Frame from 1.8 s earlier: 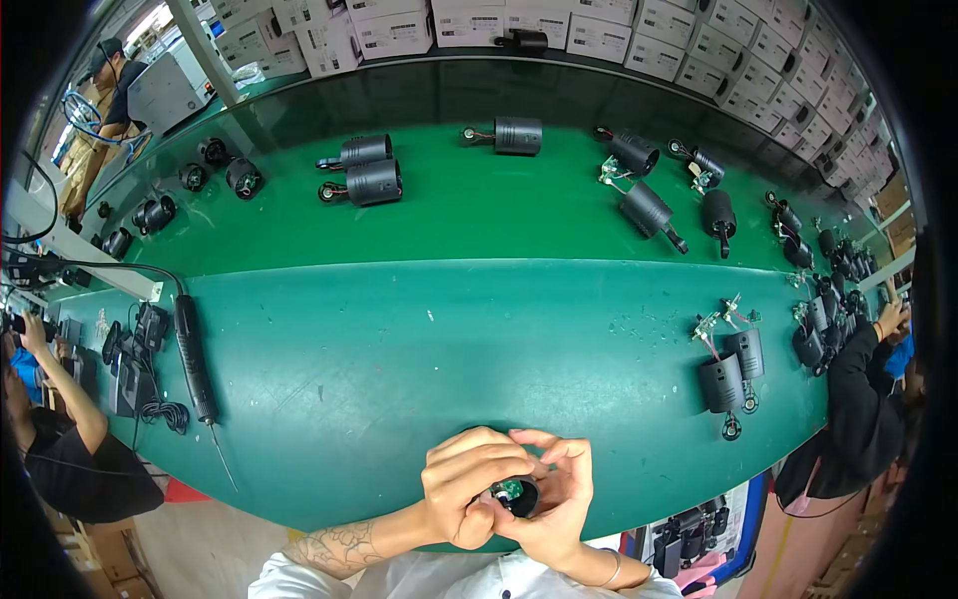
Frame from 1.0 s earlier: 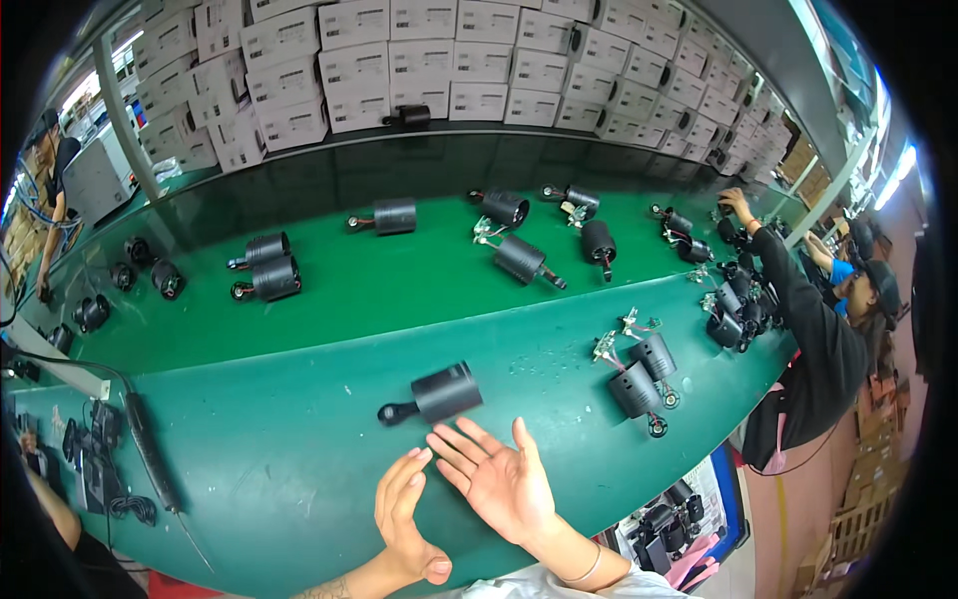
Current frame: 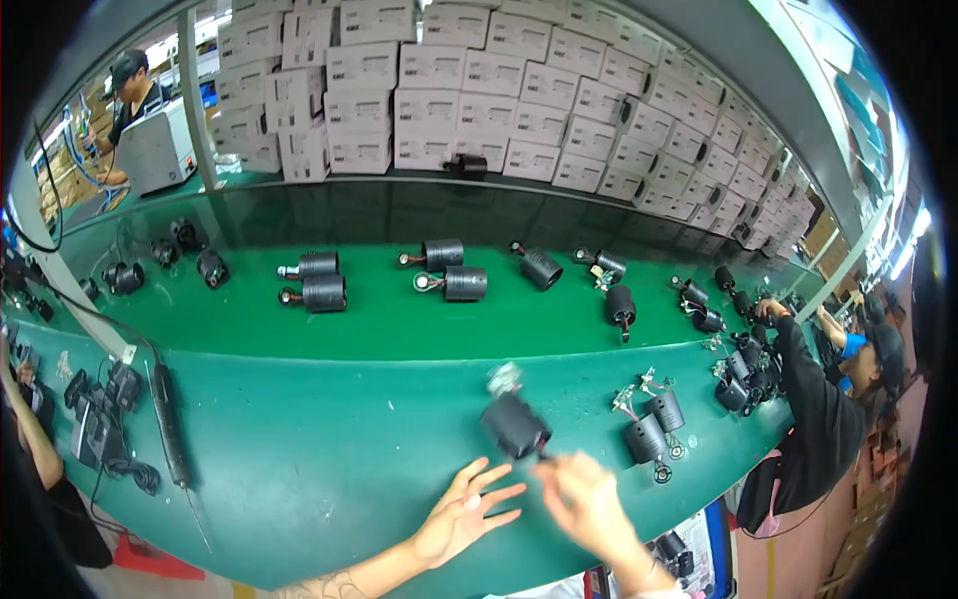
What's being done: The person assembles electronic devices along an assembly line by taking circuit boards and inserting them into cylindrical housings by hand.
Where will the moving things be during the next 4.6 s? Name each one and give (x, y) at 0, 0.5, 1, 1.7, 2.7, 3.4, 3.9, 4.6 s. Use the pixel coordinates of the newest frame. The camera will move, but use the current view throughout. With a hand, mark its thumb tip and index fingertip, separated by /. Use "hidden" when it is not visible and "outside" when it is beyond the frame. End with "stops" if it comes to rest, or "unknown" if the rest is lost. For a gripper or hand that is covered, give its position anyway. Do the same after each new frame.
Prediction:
black cylindrical housing with wired circuit boards: (515, 425) (506, 556) (507, 559) (527, 544) (545, 546) (551, 521) (559, 523) (563, 524)
left hand: (474, 492)/(493, 462) (508, 571)/(546, 538) (495, 560)/(548, 550) (529, 549)/(554, 533) (537, 586)/(569, 544) (558, 558)/(559, 501) (567, 554)/(575, 489) (563, 533)/(560, 492)
right hand: (550, 484)/(538, 473) (559, 486)/(553, 462) (509, 516)/(495, 493) (580, 487)/(581, 493) (562, 496)/(567, 490) (565, 515)/(582, 504) (563, 537)/(574, 528) (546, 542)/(553, 541)

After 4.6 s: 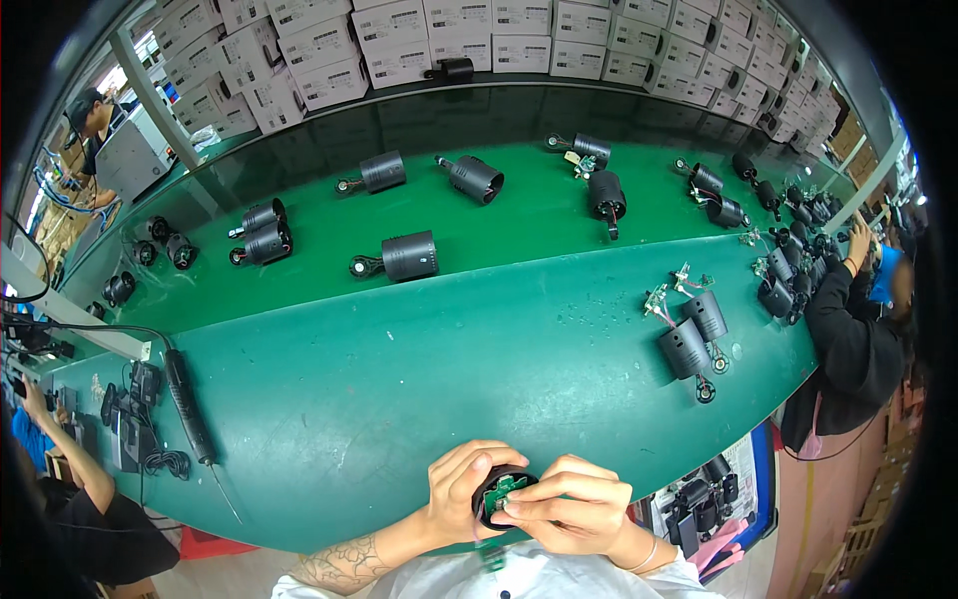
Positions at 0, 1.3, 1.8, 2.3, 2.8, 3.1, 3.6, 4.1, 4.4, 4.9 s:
black cylindrical housing with wired circuit boards: (504, 497) (526, 489) (519, 481) (512, 467) (525, 450) (527, 463) (522, 471) (541, 469) (535, 467) (543, 472)
left hand: (534, 492)/(496, 458) (540, 479)/(549, 434) (540, 474)/(528, 422) (541, 463)/(529, 410) (548, 445)/(513, 395) (540, 450)/(536, 411) (547, 454)/(535, 432) (552, 452)/(548, 432) (558, 449)/(543, 427) (562, 453)/(554, 436)
right hand: (504, 507)/(507, 509) (531, 497)/(524, 486) (521, 484)/(511, 452) (512, 481)/(503, 444) (539, 491)/(555, 456) (554, 461)/(566, 455) (526, 479)/(537, 466) (539, 475)/(545, 464) (532, 480)/(539, 474) (539, 487)/(562, 417)

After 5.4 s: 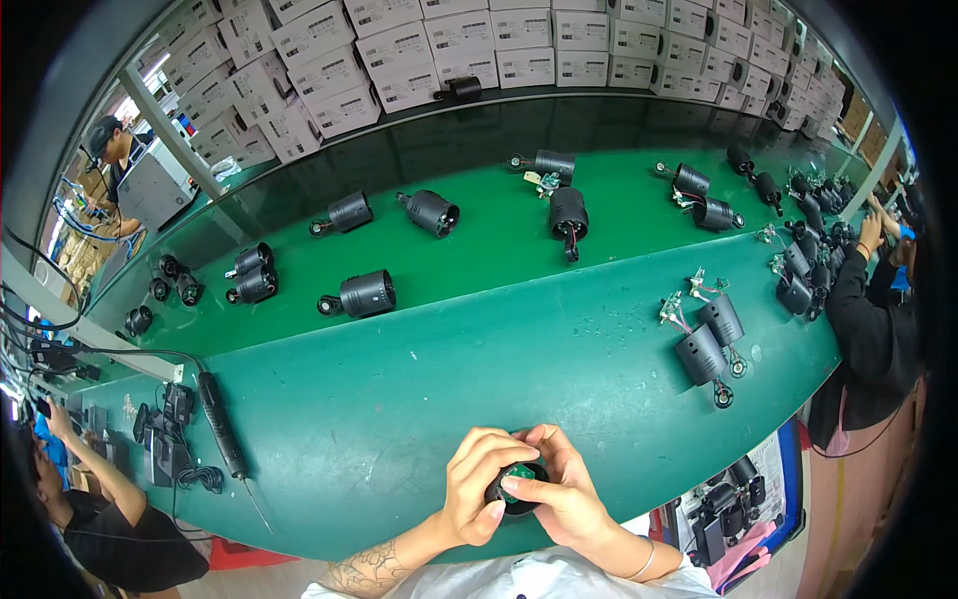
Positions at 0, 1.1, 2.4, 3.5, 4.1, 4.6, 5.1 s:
black cylindrical housing with wired circuit boards: (518, 487) (512, 494) (401, 137) stops
black cylindrical housing with wired circuit boards: (567, 213) (567, 213) (560, 219) (540, 498) (555, 502) (551, 496) (555, 487)
left hand: (521, 508)/(533, 453) (509, 497)/(526, 465) (508, 492)/(513, 423) (531, 540)/(579, 493) (559, 535)/(590, 445) (559, 533)/(585, 425) (564, 533)/(577, 476)
right hand: (507, 486)/(527, 438) (497, 495)/(514, 445) (544, 264)/(543, 246) (575, 448)/(562, 426) (599, 449)/(603, 440) (602, 454)/(601, 445) (612, 449)/(617, 440)

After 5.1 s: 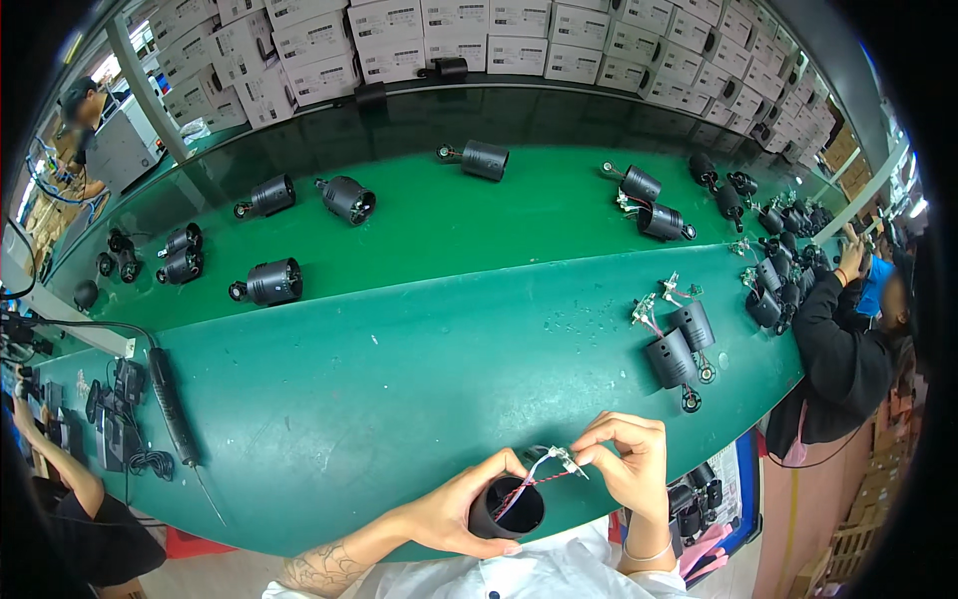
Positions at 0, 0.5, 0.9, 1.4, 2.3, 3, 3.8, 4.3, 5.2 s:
black cylindrical housing with wired circuit boards: (506, 511) (486, 520) (499, 506) (511, 488) (507, 480) (501, 467) (529, 462) (550, 463) (565, 434)
left hand: (513, 546)/(529, 486) (486, 565)/(528, 499) (514, 559)/(557, 481) (518, 526)/(524, 454) (521, 539)/(532, 478) (544, 481)/(541, 424) (531, 478)/(534, 414) (532, 473)/(503, 381) (511, 464)/(441, 383)
right hand: (567, 459)/(574, 450) (587, 466)/(598, 443) (567, 451)/(573, 436) (568, 443)/(576, 428) (546, 475)/(554, 471) (539, 483)/(532, 488) (524, 475)/(516, 469) (516, 475)/(501, 439) (606, 548)/(592, 515)

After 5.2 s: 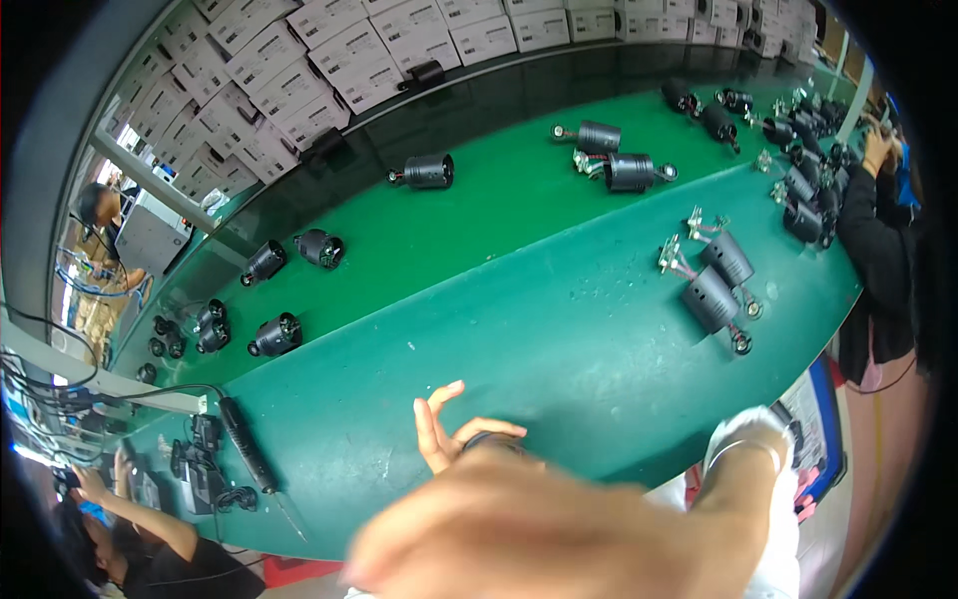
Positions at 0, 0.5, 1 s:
black cylindrical housing with wired circuit boards: (493, 445) (497, 473) (516, 439)
left hand: (530, 463)/(421, 397) (542, 465)/(431, 402) (553, 467)/(436, 397)
right hand: (575, 562)/(536, 529) (772, 502)/(773, 493) (635, 561)/(632, 554)

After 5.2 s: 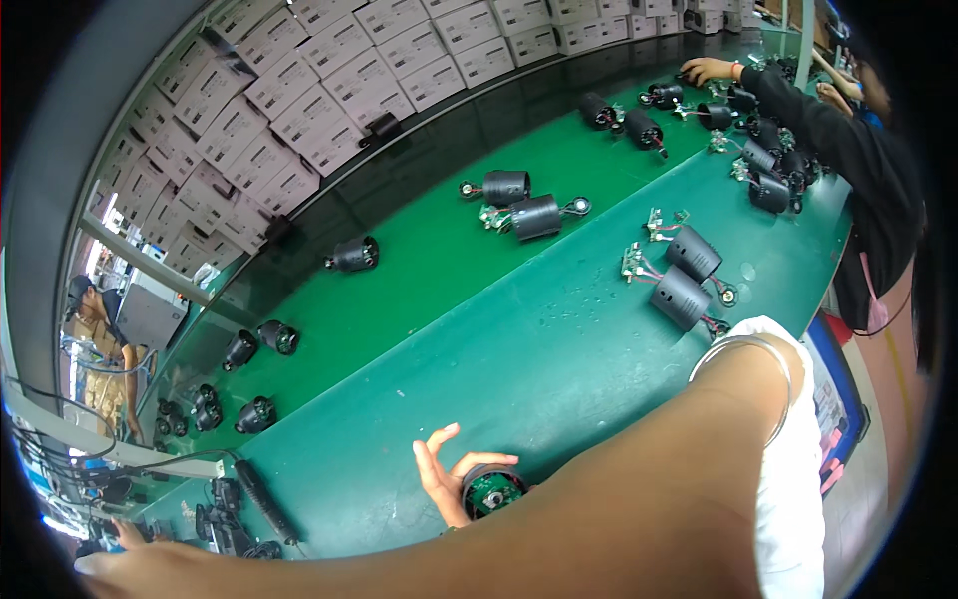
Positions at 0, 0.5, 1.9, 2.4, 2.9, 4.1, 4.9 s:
black cylindrical housing with wired circuit boards: (493, 493) (504, 479) (496, 485) (496, 478) (502, 486) (494, 484) (402, 309)
left hand: (469, 457)/(429, 430) (547, 489)/(440, 448) (527, 467)/(484, 440) (521, 468)/(487, 444) (514, 466)/(486, 457) (522, 469)/(477, 451) (545, 473)/(490, 444)
right hand: (486, 451)/(493, 447) outside/(142, 508) (508, 488)/(501, 475) (492, 489)/(496, 481) (488, 497)/(489, 491) (491, 505)/(497, 440) (498, 343)/(485, 299)

